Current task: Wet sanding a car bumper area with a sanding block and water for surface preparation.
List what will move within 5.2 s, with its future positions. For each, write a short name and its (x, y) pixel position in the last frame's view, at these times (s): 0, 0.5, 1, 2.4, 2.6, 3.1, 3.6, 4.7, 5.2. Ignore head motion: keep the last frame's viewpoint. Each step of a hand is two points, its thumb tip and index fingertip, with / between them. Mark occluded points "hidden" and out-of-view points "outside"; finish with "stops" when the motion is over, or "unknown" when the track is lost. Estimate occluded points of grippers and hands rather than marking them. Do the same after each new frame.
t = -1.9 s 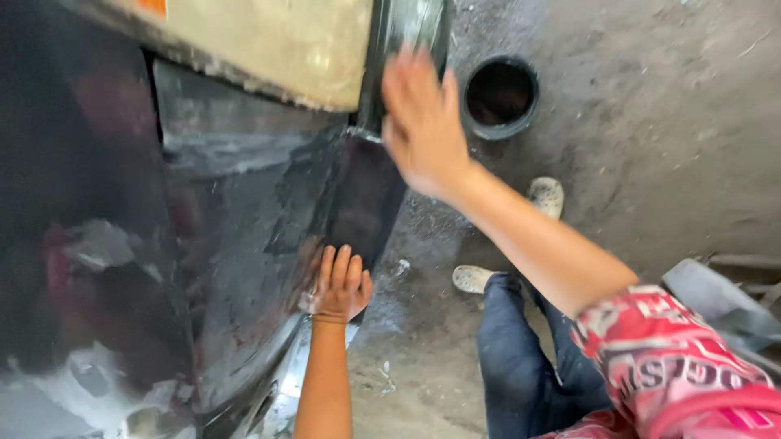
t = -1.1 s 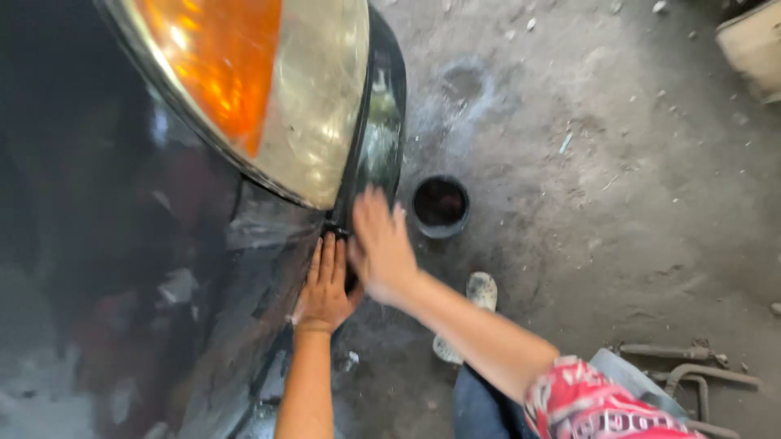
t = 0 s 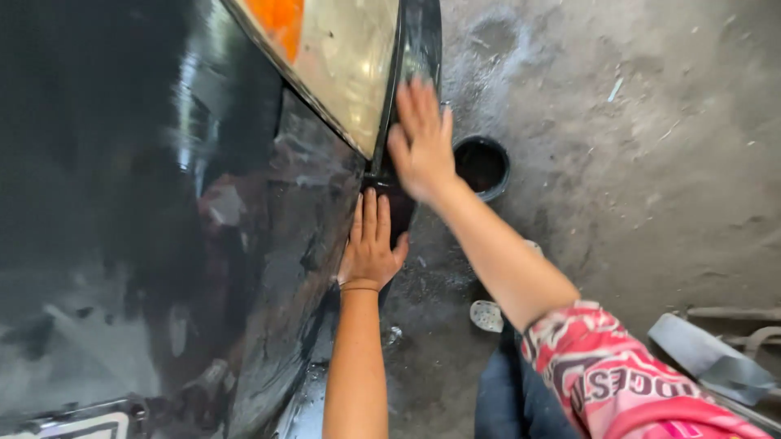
dark grey-green sandpaper pad: hidden hidden hidden hidden (413, 114) hidden hidden (495, 194) (463, 176)
left hand: (404, 234)/(381, 196) (399, 234)/(375, 196) (399, 232)/(375, 195) (396, 231)/(372, 194) (393, 231)/(369, 195) (392, 228)/(368, 193) (394, 229)/(369, 194) (383, 241)/(358, 211) (381, 264)/(388, 232)
right hand: (394, 132)/(402, 87) (394, 96)/(410, 51) (397, 101)/(413, 61) (392, 175)/(397, 133) (403, 149)/(404, 110) (398, 147)/(402, 102) unknown

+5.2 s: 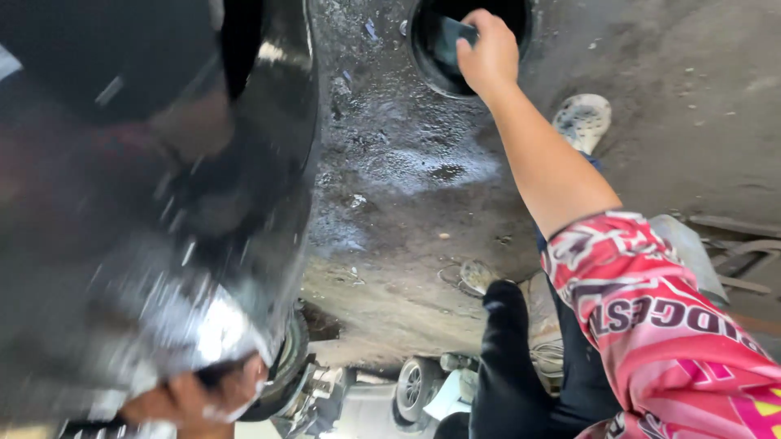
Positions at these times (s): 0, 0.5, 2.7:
left hand: (260, 356)/(240, 372) (290, 340)/(278, 337) (269, 362)/(181, 383)
right hand: (461, 38)/(469, 25) (466, 14)/(469, 14) unknown

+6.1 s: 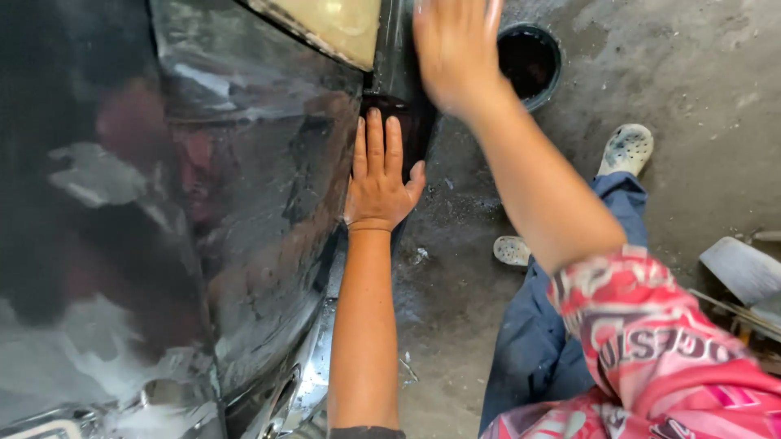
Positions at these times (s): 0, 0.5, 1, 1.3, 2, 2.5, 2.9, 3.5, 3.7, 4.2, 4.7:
dark grey-green sandpaper pad: hidden hidden hidden (420, 48) hidden hidden hidden hidden hidden outside outside
left hand: (419, 160)/(391, 119) (416, 166)/(387, 126) (416, 167)/(386, 127) (418, 170)/(388, 130) (429, 178)/(402, 140) (437, 176)/(409, 136) (438, 176)/(411, 137) (440, 151)/(405, 125) (467, 64)/(407, 111) outside outside

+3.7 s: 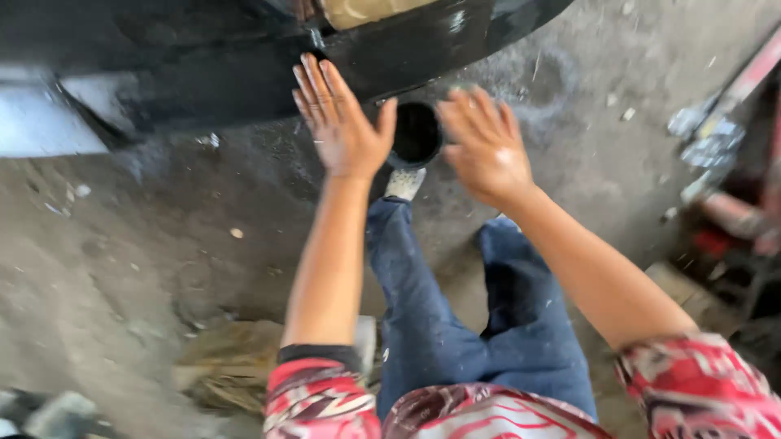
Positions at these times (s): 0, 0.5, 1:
dark grey-green sandpaper pad: hidden (632, 115) (530, 132)
left hand: (391, 94)/(326, 57) (587, 107)/(585, 94) (506, 144)/(499, 159)
right hand: (458, 142)/(457, 98) (689, 90)/(627, 94) (556, 94)/(553, 91)

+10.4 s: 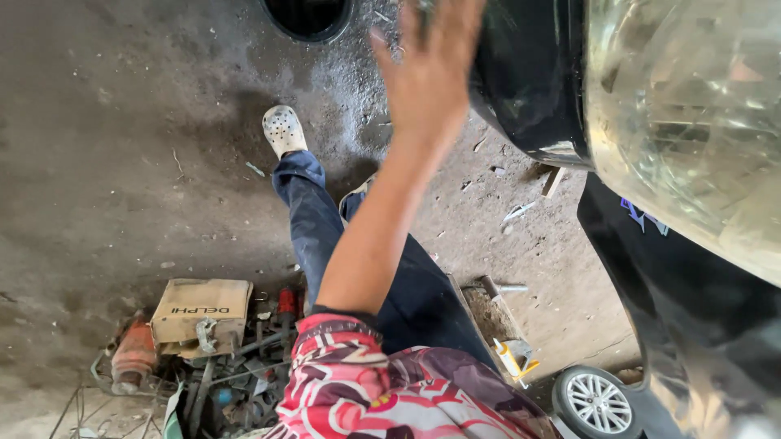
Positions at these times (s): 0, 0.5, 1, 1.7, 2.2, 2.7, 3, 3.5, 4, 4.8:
dark grey-green sandpaper pad: hidden outside (713, 71) outside (719, 116) (749, 86) (507, 63) (496, 39) hidden hidden
left hand: (447, 61)/outside (657, 2)/outside (620, 141)/(583, 118) (685, 180)/(690, 58) (569, 91)/(534, 18) (624, 173)/(604, 64) (502, 122)/(512, 57) (536, 67)/(509, 2) (524, 78)/(495, 23) (453, 48)/outside

